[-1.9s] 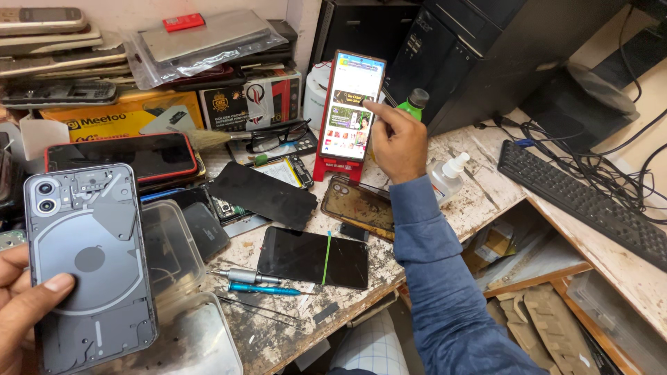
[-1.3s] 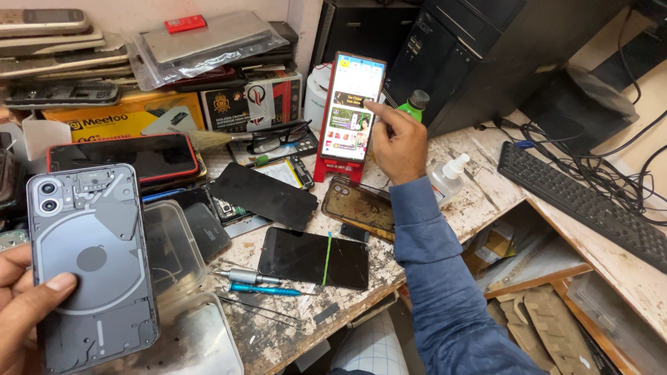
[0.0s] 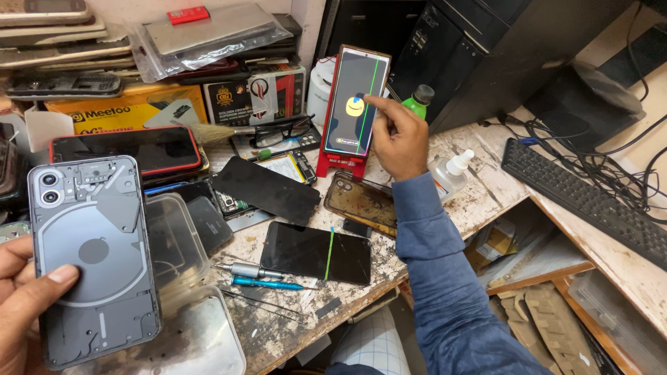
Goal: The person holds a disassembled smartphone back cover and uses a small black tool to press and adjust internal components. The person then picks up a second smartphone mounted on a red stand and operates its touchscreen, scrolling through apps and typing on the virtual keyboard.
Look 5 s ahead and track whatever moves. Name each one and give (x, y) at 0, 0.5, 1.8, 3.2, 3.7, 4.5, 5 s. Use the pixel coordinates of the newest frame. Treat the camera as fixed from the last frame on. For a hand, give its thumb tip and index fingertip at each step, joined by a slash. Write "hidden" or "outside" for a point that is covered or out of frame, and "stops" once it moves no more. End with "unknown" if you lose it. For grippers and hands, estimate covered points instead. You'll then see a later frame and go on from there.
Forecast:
gray transparent-back smartphone: (94, 259) (90, 240) (112, 258) (97, 250) stops
left hand: (68, 275)/(67, 240) (59, 261)/(63, 232) (83, 270)/(89, 235) (64, 262)/(74, 230) stops
right hand: (380, 115)/(367, 97) (370, 110)/(357, 95) (381, 105)/(383, 84) (367, 96)/(367, 65) (373, 98)/(370, 66) (360, 97)/(353, 65) (375, 111)/(371, 82)

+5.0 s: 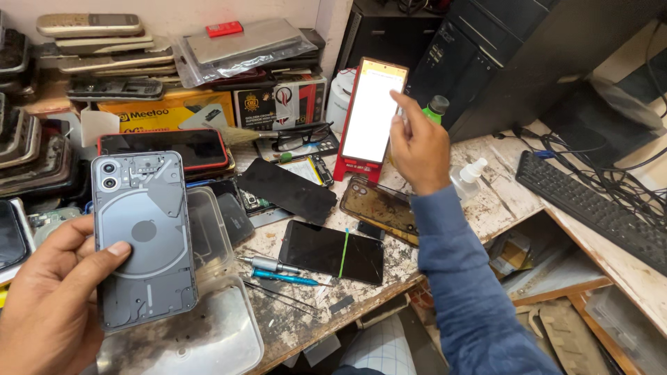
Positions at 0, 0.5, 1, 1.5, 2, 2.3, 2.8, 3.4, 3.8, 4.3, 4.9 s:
right hand: (397, 119)/(393, 92) (392, 148)/(385, 130) (387, 132)/(389, 102) (377, 106)/(387, 70) (387, 156)/(381, 143) (381, 165)/(370, 155) (379, 170)/(367, 157) (377, 167)/(366, 145) (378, 167)/(366, 146) (378, 168)/(369, 157) (380, 166)/(371, 154)

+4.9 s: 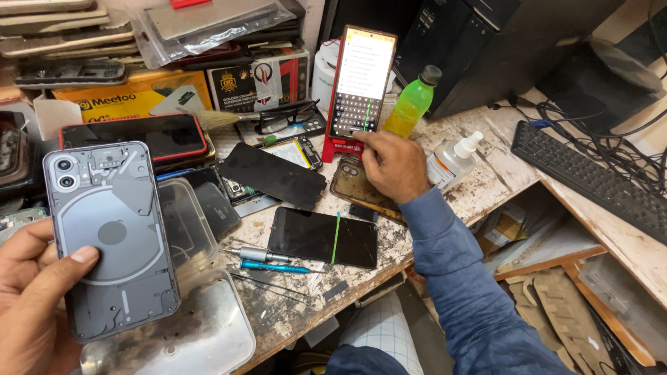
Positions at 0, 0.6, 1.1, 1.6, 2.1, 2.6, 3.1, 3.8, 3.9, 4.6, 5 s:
right hand: (368, 145)/(357, 133) (374, 143)/(364, 128) (384, 138)/(373, 125) (371, 143)/(354, 119) (369, 147)/(354, 128) (371, 144)/(360, 129) (373, 143)/(363, 128) (375, 142)/(364, 127) (375, 142)/(364, 126) (377, 140)/(367, 125) (383, 136)/(374, 122)

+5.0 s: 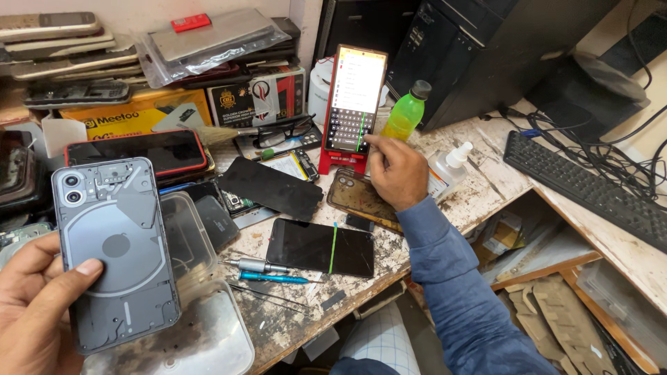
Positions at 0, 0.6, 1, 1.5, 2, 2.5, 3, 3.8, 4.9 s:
right hand: (377, 148)/(368, 135) (377, 148)/(370, 125) (367, 152)/(353, 130) (378, 150)/(368, 140) (369, 151)/(356, 130) (371, 151)/(359, 135) (361, 150)/(345, 122) (363, 158)/(349, 141) (353, 143)/(333, 110)

